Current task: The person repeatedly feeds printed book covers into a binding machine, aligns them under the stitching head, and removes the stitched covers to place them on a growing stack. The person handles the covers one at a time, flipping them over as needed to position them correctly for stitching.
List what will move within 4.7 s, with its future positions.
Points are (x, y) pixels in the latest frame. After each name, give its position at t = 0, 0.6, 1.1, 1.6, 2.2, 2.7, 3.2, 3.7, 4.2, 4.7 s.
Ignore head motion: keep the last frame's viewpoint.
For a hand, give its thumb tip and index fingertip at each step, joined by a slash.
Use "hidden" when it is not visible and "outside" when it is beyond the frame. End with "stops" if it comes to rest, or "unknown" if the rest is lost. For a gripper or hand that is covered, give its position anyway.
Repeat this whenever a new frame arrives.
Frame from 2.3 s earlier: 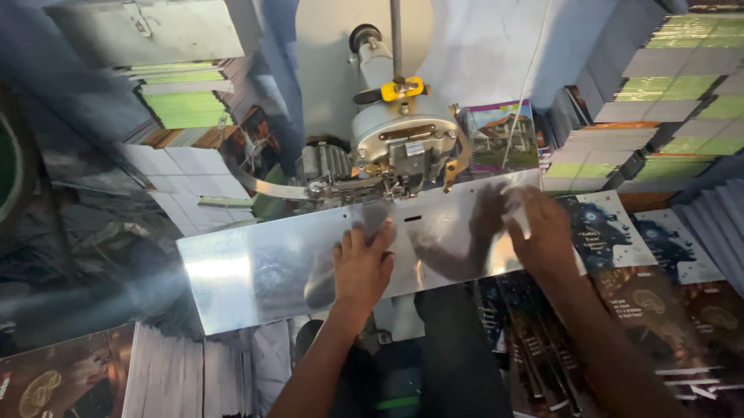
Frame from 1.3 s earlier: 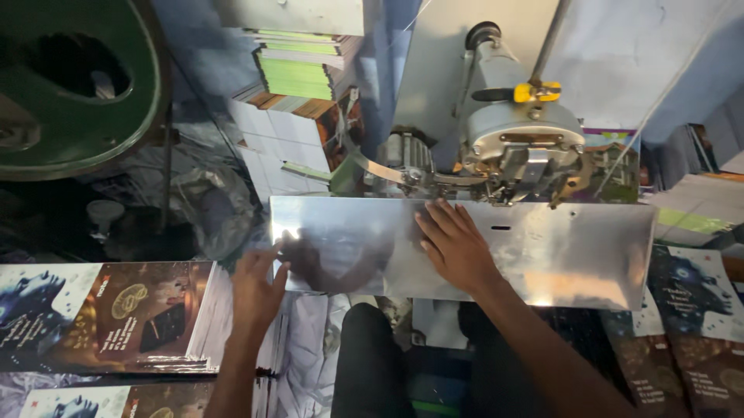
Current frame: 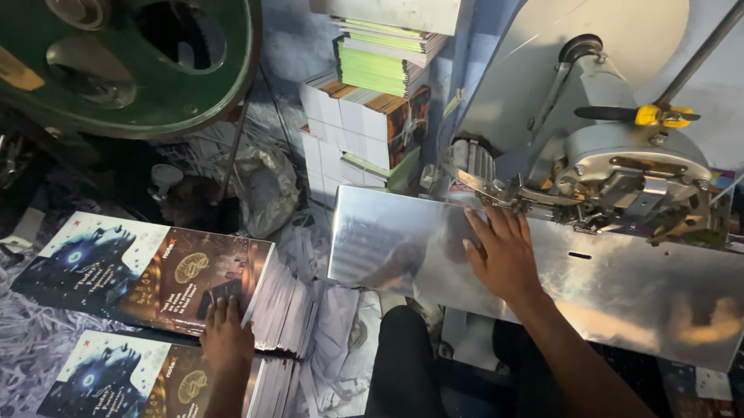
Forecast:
long blue and brown printed booklet: (145, 276) (150, 274) (165, 278) (213, 275) (259, 258) (288, 251) (287, 253) (285, 253) (291, 255) (290, 250)
left hand: (249, 322)/(229, 297) (222, 317)/(213, 297) (234, 291)/(216, 284) (289, 294)/(276, 277) (300, 243)/(292, 231) (311, 217)/(309, 195) (306, 221)/(301, 208) (300, 216)/(297, 202) (279, 212)/(267, 206) (169, 220)/(136, 223)
right hand: (466, 244)/(469, 210) (458, 248)/(466, 211) (334, 290)/(336, 263) (284, 247)/(288, 265) (360, 244)/(363, 219) (397, 243)/(397, 219) (399, 250)/(413, 210) (403, 263)/(396, 252) (439, 268)/(429, 251) (454, 264)/(442, 260)

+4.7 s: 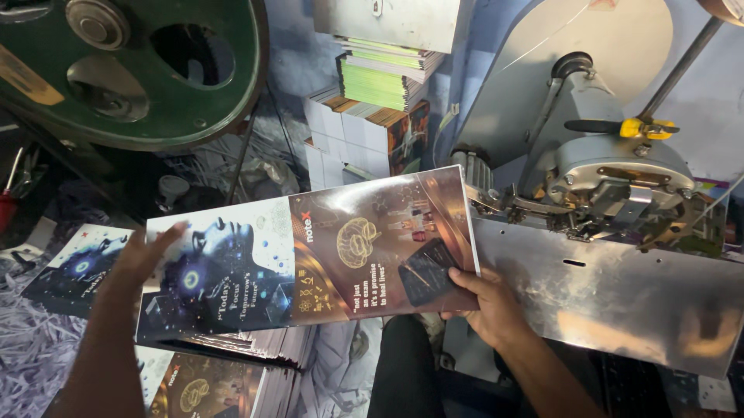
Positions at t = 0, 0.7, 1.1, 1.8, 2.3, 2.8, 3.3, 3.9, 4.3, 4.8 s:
long blue and brown printed booklet: (296, 258) (278, 232) (250, 253) (245, 266) (228, 251) (270, 215) (336, 233) (377, 246) (413, 253) (438, 259)
left hand: (180, 228)/(147, 231) (72, 286)/(77, 267) (49, 267)/(37, 253) (26, 229)/(15, 215) (28, 200)/(28, 203) (91, 146)/(80, 130) (215, 155)/(212, 145) (269, 174)/(267, 165) (298, 183)/(296, 173) (319, 190)/(316, 178)
right hand: (458, 271)/(446, 267) (431, 247)/(420, 251) (433, 239)/(407, 240) (428, 256)/(422, 269) (413, 270)/(397, 265) (437, 230)/(424, 232) (475, 240)/(481, 253) (526, 247)/(531, 259) (569, 254)/(575, 270) (594, 266)/(617, 235)

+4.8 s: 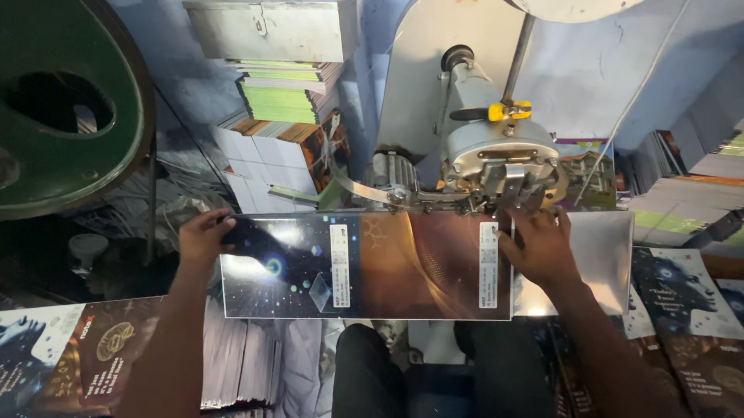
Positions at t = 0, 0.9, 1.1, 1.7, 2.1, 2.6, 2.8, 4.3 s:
long blue and brown printed booklet: (363, 265) (377, 268) (388, 266) (410, 266) (413, 266) (438, 266) (445, 266) (508, 265)
left hand: (233, 223)/(228, 211) (247, 225)/(242, 213) (257, 224)/(252, 211) (279, 227)/(271, 212) (282, 227)/(274, 212) (304, 228)/(295, 213) (311, 228)/(303, 213) (370, 250)/(371, 232)
right hand: (499, 238)/(511, 205) (516, 242)/(522, 206) (529, 240)/(535, 209) (552, 241)/(558, 206) (552, 239)/(561, 204) (494, 238)/(509, 207) (500, 240)/(511, 208) (517, 238)/(526, 207)

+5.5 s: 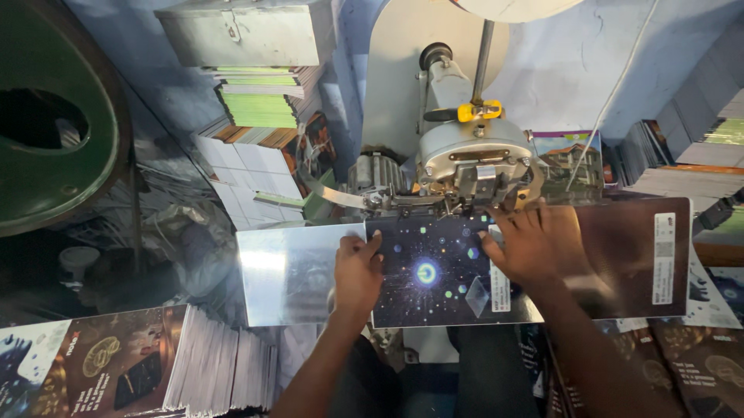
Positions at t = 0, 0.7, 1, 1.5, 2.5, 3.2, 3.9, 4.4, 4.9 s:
long blue and brown printed booklet: (517, 265) (541, 260) (541, 259) (565, 260) (593, 258) (590, 258) (621, 256) (667, 265) (727, 306)
left hand: (377, 257)/(380, 235) (396, 256)/(400, 232) (396, 255)/(400, 232) (419, 259)/(424, 232) (439, 272)/(443, 239) (438, 273)/(442, 238) (450, 276)/(443, 232) (453, 276)/(442, 232) (456, 281)/(447, 234)
right hand: (482, 237)/(491, 206) (504, 235)/(511, 212) (503, 234)/(512, 207) (478, 241)/(486, 208) (506, 239)/(521, 212) (568, 247)/(549, 200) (600, 239)/(581, 207) (663, 249)/(659, 223) outside

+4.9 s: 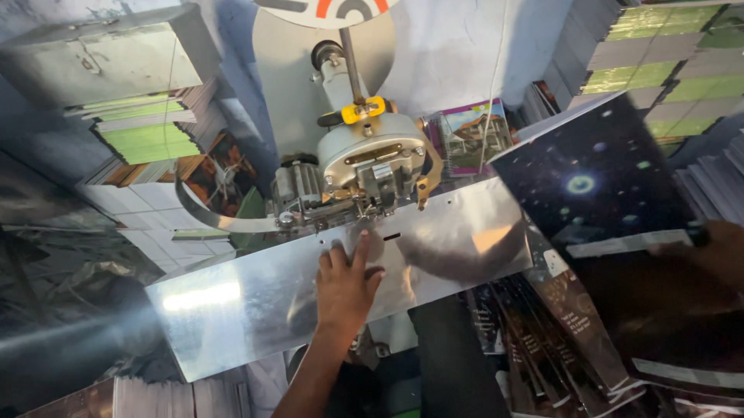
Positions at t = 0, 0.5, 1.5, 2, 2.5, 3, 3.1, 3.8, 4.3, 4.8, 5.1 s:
long blue and brown printed booklet: (622, 238) (665, 180) (574, 274) (574, 274) (574, 274) (574, 274) (574, 274) hidden hidden hidden hidden
left hand: (383, 276)/(364, 233) (384, 276)/(365, 232) (382, 277)/(362, 234) (354, 277)/(339, 241) (285, 308)/(270, 280) (217, 350)/(193, 326) (198, 363)/(171, 342) outside outside outside outside
right hand: (654, 251)/(672, 249) (666, 246)/(681, 227) (514, 225)/(527, 188) (423, 251)/(426, 212) (338, 283)/(327, 250) (278, 289)/(261, 262) (267, 290)/(247, 263) (238, 289)/(217, 257) stops

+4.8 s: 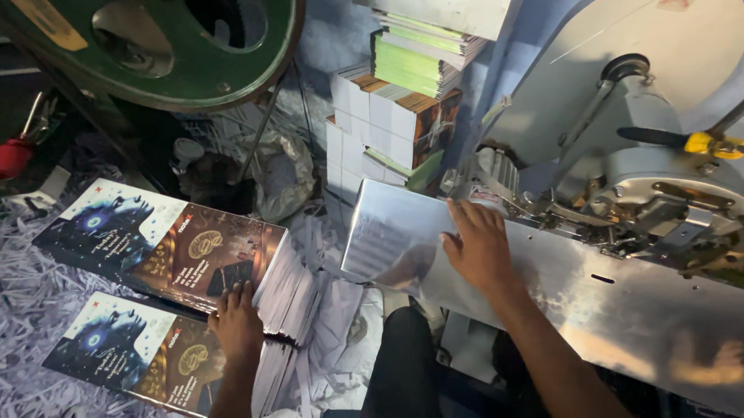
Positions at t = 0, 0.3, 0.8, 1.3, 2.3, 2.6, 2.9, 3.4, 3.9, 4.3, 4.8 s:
long blue and brown printed booklet: (163, 244) (163, 244) (163, 244) (171, 250) (209, 265) (217, 267) (248, 267) (281, 262) (287, 262) stops
left hand: (252, 306)/(246, 281) (261, 314)/(242, 275) (260, 310)/(237, 282) (239, 312)/(224, 287) (288, 315)/(263, 293) (322, 323)/(293, 296) (314, 306)/(301, 296) (323, 224)/(327, 199) (326, 221)/(324, 202) (321, 223)/(318, 206) (328, 226)/(326, 212)
right hand: (443, 238)/(451, 200) (444, 238)/(451, 201) (441, 237)/(449, 201) (442, 234)/(451, 199) (281, 261)/(283, 265) (299, 276)/(299, 253) (343, 275)/(340, 245) (379, 266)/(371, 235) (384, 267)/(377, 235) (391, 281)/(414, 232) (397, 294)/(392, 280)

